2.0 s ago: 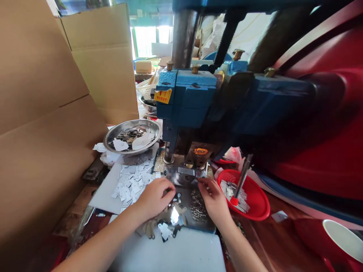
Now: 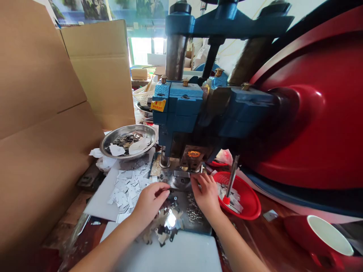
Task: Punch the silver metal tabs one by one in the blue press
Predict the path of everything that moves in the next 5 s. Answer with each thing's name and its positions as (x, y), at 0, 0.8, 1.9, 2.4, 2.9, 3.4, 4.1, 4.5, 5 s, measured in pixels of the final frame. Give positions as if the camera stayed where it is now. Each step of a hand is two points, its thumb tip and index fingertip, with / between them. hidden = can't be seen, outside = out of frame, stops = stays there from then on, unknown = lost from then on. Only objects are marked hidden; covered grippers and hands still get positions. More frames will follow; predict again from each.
grey rectangular plate: hidden hidden hidden (156, 193) (158, 195) (156, 196) (154, 202) (171, 197) (178, 192)
silver metal tab: (170, 189) (181, 172) hidden hidden hidden hidden hidden hidden hidden
left hand: (166, 191)/(170, 187) (179, 170)/(180, 170) (157, 182)/(160, 180) (143, 200)/(147, 197) (154, 195)/(157, 191) (153, 197)/(156, 194) (155, 196)/(156, 187) (165, 192)/(166, 185) (173, 189)/(176, 181)
right hand: (193, 179)/(190, 179) (186, 181)/(184, 174) (234, 203)/(218, 194) (195, 179)/(194, 175) (216, 193)/(219, 189) (192, 199)/(188, 200) (184, 171)/(184, 173) (182, 193)/(172, 195) (185, 191)/(180, 188)

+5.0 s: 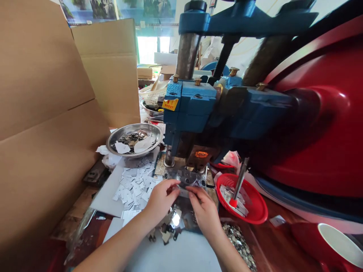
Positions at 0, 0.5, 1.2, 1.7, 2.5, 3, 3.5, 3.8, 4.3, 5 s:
grey rectangular plate: (183, 191) (189, 172) (187, 174) (187, 174) (187, 174) (187, 174) (187, 173) (186, 173) hidden hidden
silver metal tab: hidden hidden hidden (164, 203) (174, 187) (183, 173) (185, 172) (185, 172) hidden hidden
left hand: (178, 189)/(181, 181) (183, 171)/(187, 168) (167, 182)/(170, 184) (161, 204)/(163, 206) (171, 189)/(174, 185) (179, 173)/(180, 171) (181, 171)/(183, 170) (181, 171)/(183, 168) (173, 170)/(174, 166) (147, 240)/(153, 224)
right hand: (190, 191)/(185, 187) (193, 172)/(191, 172) (197, 189)/(194, 188) (210, 203)/(207, 200) (197, 182)/(195, 183) (188, 180)/(185, 174) (190, 181)/(188, 174) (188, 181)/(188, 174) (228, 193)/(216, 187) (195, 175)/(195, 174)

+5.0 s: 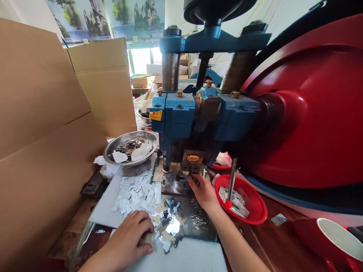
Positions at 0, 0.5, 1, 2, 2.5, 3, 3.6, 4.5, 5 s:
grey rectangular plate: (158, 193) (158, 193) (158, 193) (158, 192) (164, 210) (175, 207) (184, 178) stops
left hand: (147, 251)/(153, 234) (158, 231)/(159, 232) (155, 207)/(158, 204) (159, 206)/(158, 191) (161, 204)/(162, 185) (171, 204)/(172, 214) (180, 177)/(181, 176) (175, 180)/(178, 177) (168, 221)/(174, 218)
right hand: (192, 179)/(192, 178) (213, 203)/(210, 201) (196, 206)/(193, 208) (192, 184)/(188, 177) (175, 205)/(165, 197) (180, 202)/(177, 209) (189, 179)/(187, 178) (193, 180)/(191, 178) (207, 197)/(203, 194)

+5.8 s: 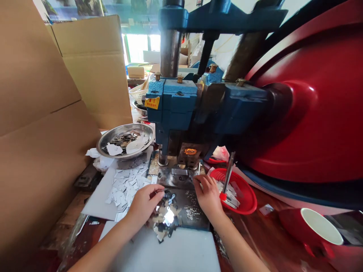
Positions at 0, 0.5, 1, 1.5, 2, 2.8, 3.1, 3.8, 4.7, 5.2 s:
silver metal tab: (165, 191) (171, 175) (177, 170) (178, 171) (173, 169) (172, 169) (175, 170) (175, 169) stops
left hand: (161, 192)/(164, 189) (168, 173)/(170, 171) (173, 169)/(175, 168) (175, 168)/(176, 168) (170, 167)/(172, 167) (169, 168)/(171, 168) (172, 168)/(174, 168) (172, 167)/(174, 167) (177, 168)/(178, 168) (175, 168)/(176, 167)
right hand: (194, 179)/(191, 180) (180, 177)/(178, 172) (181, 178)/(180, 171) (183, 178)/(181, 172) (182, 177)/(179, 171) (182, 173)/(180, 173) (181, 174)/(180, 172) (180, 180)/(176, 179) (184, 177)/(181, 171) (182, 177)/(180, 171)

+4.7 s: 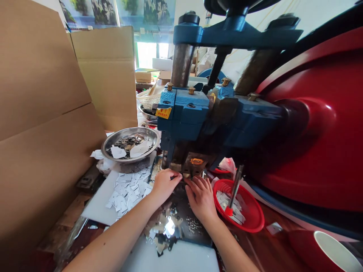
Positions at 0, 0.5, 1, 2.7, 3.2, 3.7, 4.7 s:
left hand: (180, 176)/(181, 176) (178, 176)/(180, 175) (179, 176)/(182, 174) (140, 202)/(145, 199) (137, 202)/(143, 199) (153, 191)/(157, 182) (159, 197)/(160, 189)
right hand: (188, 186)/(184, 179) (186, 186)/(183, 180) (184, 187)/(183, 180) (237, 211)/(215, 199) (208, 192)/(203, 189) (220, 191)/(219, 189) (185, 182)/(181, 179)

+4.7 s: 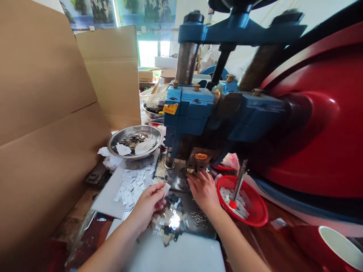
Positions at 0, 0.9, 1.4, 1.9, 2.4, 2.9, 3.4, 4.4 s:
grey rectangular plate: (166, 189) (182, 196) (187, 173) stops
silver metal tab: hidden hidden hidden hidden hidden hidden (172, 208) (182, 174)
left hand: (164, 191)/(165, 184) (175, 186)/(180, 184) (184, 173)/(186, 169) (185, 172)/(190, 168) (169, 218)/(172, 203) (167, 216)/(177, 210) (168, 210)/(173, 207) (179, 172)/(181, 172)
right hand: (189, 177)/(185, 174) (193, 200)/(188, 198) (191, 174)/(192, 172) (193, 173)/(192, 172) (213, 196)/(210, 194) (205, 196)/(201, 189) (206, 195)/(203, 190) (187, 180)/(186, 174)

